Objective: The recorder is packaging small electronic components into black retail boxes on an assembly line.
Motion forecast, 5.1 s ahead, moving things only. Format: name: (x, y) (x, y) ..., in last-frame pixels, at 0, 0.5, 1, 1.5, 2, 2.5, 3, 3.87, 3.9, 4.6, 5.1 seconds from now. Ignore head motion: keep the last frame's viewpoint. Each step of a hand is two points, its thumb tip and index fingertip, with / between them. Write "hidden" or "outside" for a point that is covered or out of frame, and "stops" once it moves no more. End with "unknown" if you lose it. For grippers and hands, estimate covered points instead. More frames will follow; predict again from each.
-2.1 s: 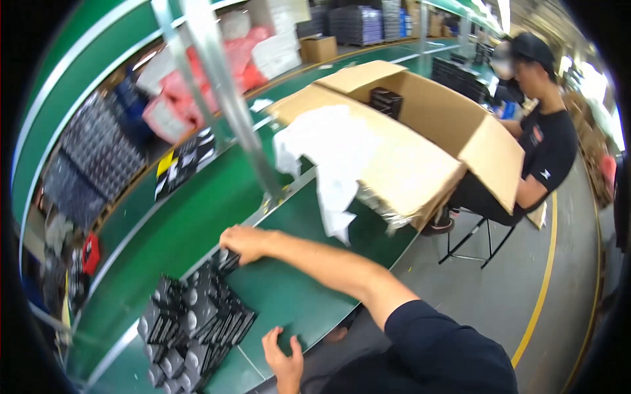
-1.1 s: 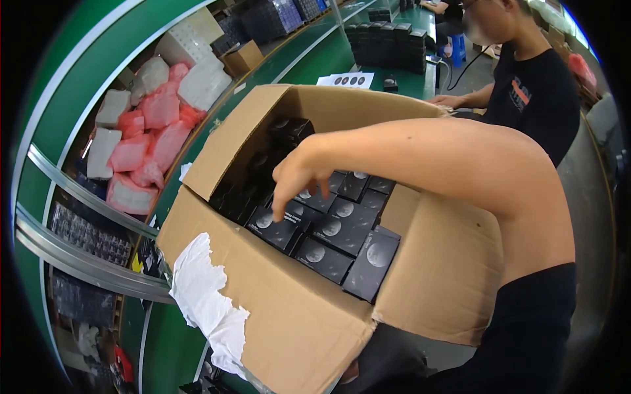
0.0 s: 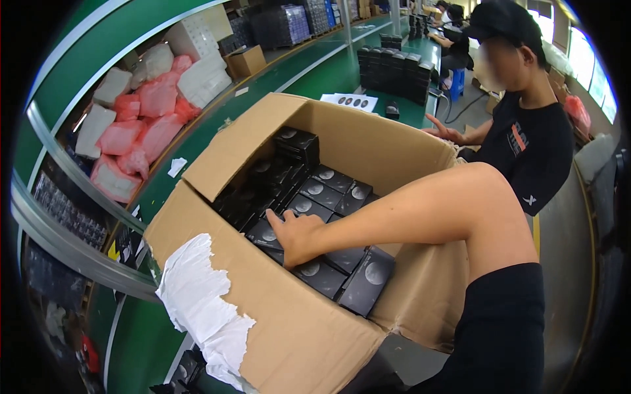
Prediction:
black retail box with moon print: (270, 235) (276, 225) (282, 211) outside (239, 357) (246, 302) (253, 321) (265, 392) (264, 391) (260, 393) outside
left hand: outside outside outside/(287, 391) outside/(283, 388) outside/(263, 385) (299, 392)/(279, 379) outside outside outside/(243, 392) outside/(245, 388) outside/(238, 390)
right hand: (286, 268)/(271, 209) (276, 248)/(287, 203) (276, 237)/(285, 202) outside/(141, 341) (267, 368)/(221, 333) (256, 330)/(251, 314) (262, 338)/(242, 319) (286, 389)/(255, 377) (286, 387)/(256, 377) (271, 383)/(253, 368) (260, 391)/(255, 380)

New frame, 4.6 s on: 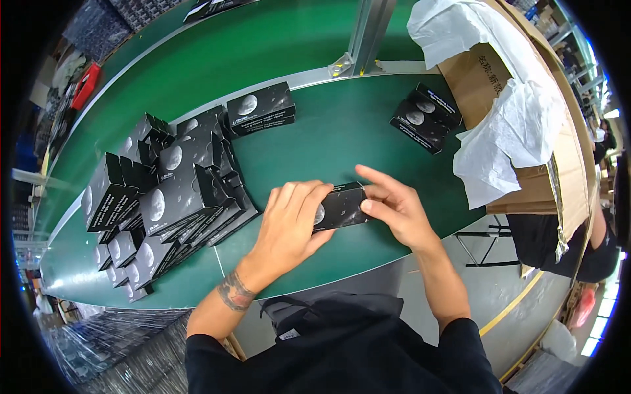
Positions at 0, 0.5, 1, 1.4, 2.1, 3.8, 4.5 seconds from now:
black retail box with moon print: (335, 207) (320, 204) (316, 208) (312, 212) (328, 235) (315, 231) (315, 231)
black pod with purple label: hidden hidden hidden (364, 195) (397, 162) stops
black pod with blue label: hidden hidden hidden hidden hidden (355, 230) (308, 192)
stack of black pods with purple and red labels: hidden hidden hidden hidden hidden (345, 215) (294, 200)
left hand: (328, 227)/(329, 186) (315, 221)/(316, 183) (317, 242)/(313, 239) (300, 237)/(301, 193) (349, 253)/(339, 240) (338, 260)/(331, 189) (317, 217)/(294, 167)
right hand: (363, 203)/(354, 169) (346, 204)/(353, 185) (340, 220)/(322, 215) (373, 193)/(371, 185) (337, 233)/(315, 215) (364, 225)/(353, 196) (322, 201)/(308, 156)

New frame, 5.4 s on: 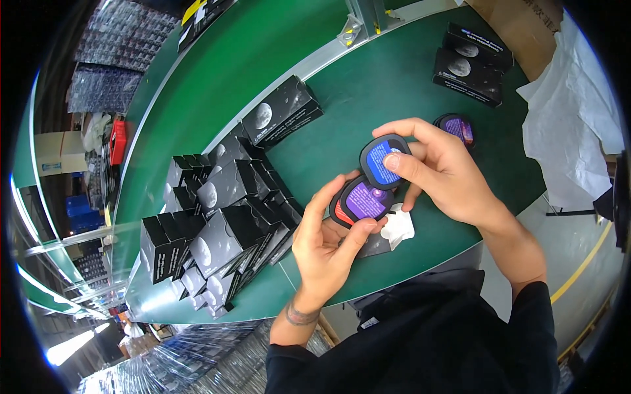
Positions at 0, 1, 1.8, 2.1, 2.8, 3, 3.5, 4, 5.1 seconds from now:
black pod with purple label: (455, 130) (455, 130) (455, 130) (455, 130) (455, 130) (455, 130) (455, 130) (455, 130) (395, 229)
black pod with blue label: (385, 161) (420, 240) (439, 197) (416, 224) (401, 221) (399, 221) (389, 221) hidden hidden
stack of black pods with purple and red labels: (361, 202) (389, 232) (418, 196) (402, 223) hidden hidden hidden hidden hidden
left hand: (368, 219)/(339, 173) (404, 251)/(389, 190) (400, 252)/(382, 186) (385, 245)/(380, 213) (392, 242)/(383, 206) (391, 243)/(382, 207) (388, 245)/(380, 192) (388, 245)/(379, 191) (394, 247)/(382, 196)
right hand: (387, 157)/(374, 136) (418, 246)/(417, 215) (434, 203)/(428, 157) (417, 229)/(413, 199) (407, 242)/(407, 212) (416, 234)/(404, 215) (407, 232)/(394, 222) (407, 243)/(392, 227) (416, 239)/(408, 221)

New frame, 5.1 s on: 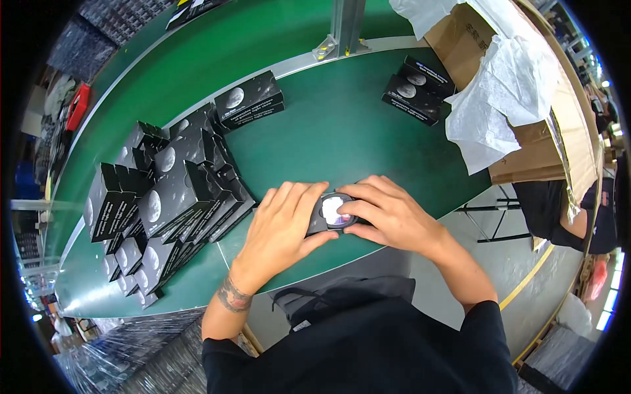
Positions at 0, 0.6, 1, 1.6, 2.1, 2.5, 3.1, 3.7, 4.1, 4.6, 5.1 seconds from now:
black retail box with moon print: (315, 217) (314, 217) (313, 220) (311, 219) (308, 216) (308, 215) (311, 216) (312, 214) (326, 229) (363, 217) (386, 200)
black pod with blue label: hidden hidden hidden (348, 212) (376, 194) (366, 200) hidden hidden hidden hidden hidden
left hand: (332, 236)/(326, 183) (334, 237)/(329, 195) (327, 233)/(327, 195) (320, 231)/(320, 193) (316, 229)/(316, 193) (315, 230)/(317, 193) (320, 236)/(320, 188) (316, 231)/(315, 188) (352, 230)/(328, 198) (380, 213)/(366, 188) (394, 208)/(384, 162)
right hand: (353, 230)/(348, 209) (350, 232)/(344, 196) (352, 228)/(348, 193) (355, 228)/(349, 190) (382, 212)/(384, 173) (374, 218)/(373, 181) (348, 229)/(346, 201) (341, 230)/(332, 206) (337, 233)/(342, 196) (390, 203)/(386, 178) (385, 209)/(391, 176)

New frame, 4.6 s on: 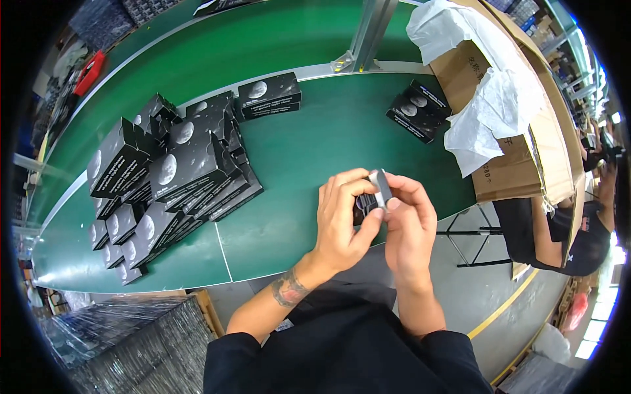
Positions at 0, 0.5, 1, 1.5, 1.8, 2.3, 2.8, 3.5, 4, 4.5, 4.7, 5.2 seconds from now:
black retail box with moon print: (368, 202) (387, 192) (367, 172) (280, 128) stops
black retail box with moon print: (427, 99) (427, 99) (427, 99) (432, 97) (364, 146) (339, 215) (320, 215) (328, 220) (352, 203) (366, 199) (361, 199) (352, 197)
stack of black pods with purple top label: hidden hidden hidden hidden hidden hidden hidden hidden (379, 204) (391, 224) (385, 221) (391, 208)
left hand: (375, 211)/(366, 186) (387, 211)/(385, 165) (365, 227)/(362, 178) (332, 235)/(328, 208) (332, 227)/(326, 193) (332, 233)/(336, 196) (304, 233)/(309, 192) (312, 216)/(311, 208) (318, 218)/(342, 179) (337, 200)/(336, 192) (338, 205)/(340, 194) (330, 223)/(356, 177)
right hand: (387, 202)/(385, 179) (381, 208)/(388, 180) (385, 169)/(389, 160) (439, 105)/(444, 86) (383, 156)/(387, 130) (356, 217)/(340, 189) (330, 223)/(334, 210) (329, 213)/(323, 217) (373, 199)/(355, 193) (395, 217)/(374, 208) (384, 210)/(364, 200) (382, 202)/(370, 198)

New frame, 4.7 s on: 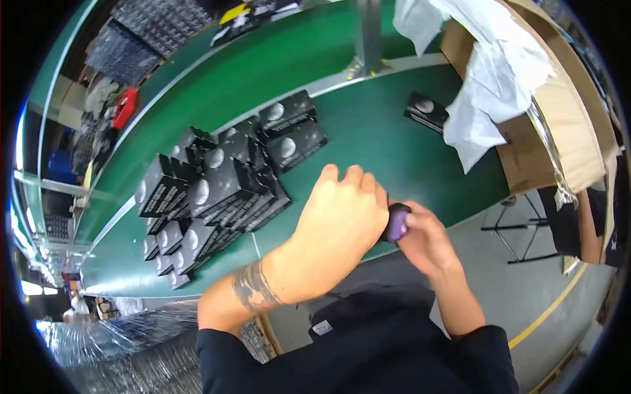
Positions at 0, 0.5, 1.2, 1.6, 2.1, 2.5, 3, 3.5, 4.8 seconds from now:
black retail box with moon print: (376, 202) (369, 201) (316, 206) (316, 206) (316, 206) (344, 200) (336, 205) (326, 210) (320, 210)
stack of black pods with purple top label: (396, 223) (396, 210) (390, 215) (406, 196) (408, 195) (448, 165) (456, 164) stops
black pod with red label: hidden hidden hidden hidden hidden hidden hidden (385, 204) (368, 227)
left hand: (355, 209)/(355, 198) (353, 226)/(370, 181) (379, 237)/(384, 183) (388, 211)/(399, 170) (385, 207)/(399, 162) (351, 219)/(350, 174) (355, 235)/(360, 214) (317, 233)/(326, 191) (376, 242)/(364, 198)
right hand: (406, 210)/(388, 202) (403, 203)/(392, 199) (402, 210)/(393, 203) (410, 196)/(410, 179) (403, 193)/(401, 168) (454, 162)/(459, 143) (369, 211)/(352, 201) (405, 205)/(397, 187) (418, 209)/(420, 203)

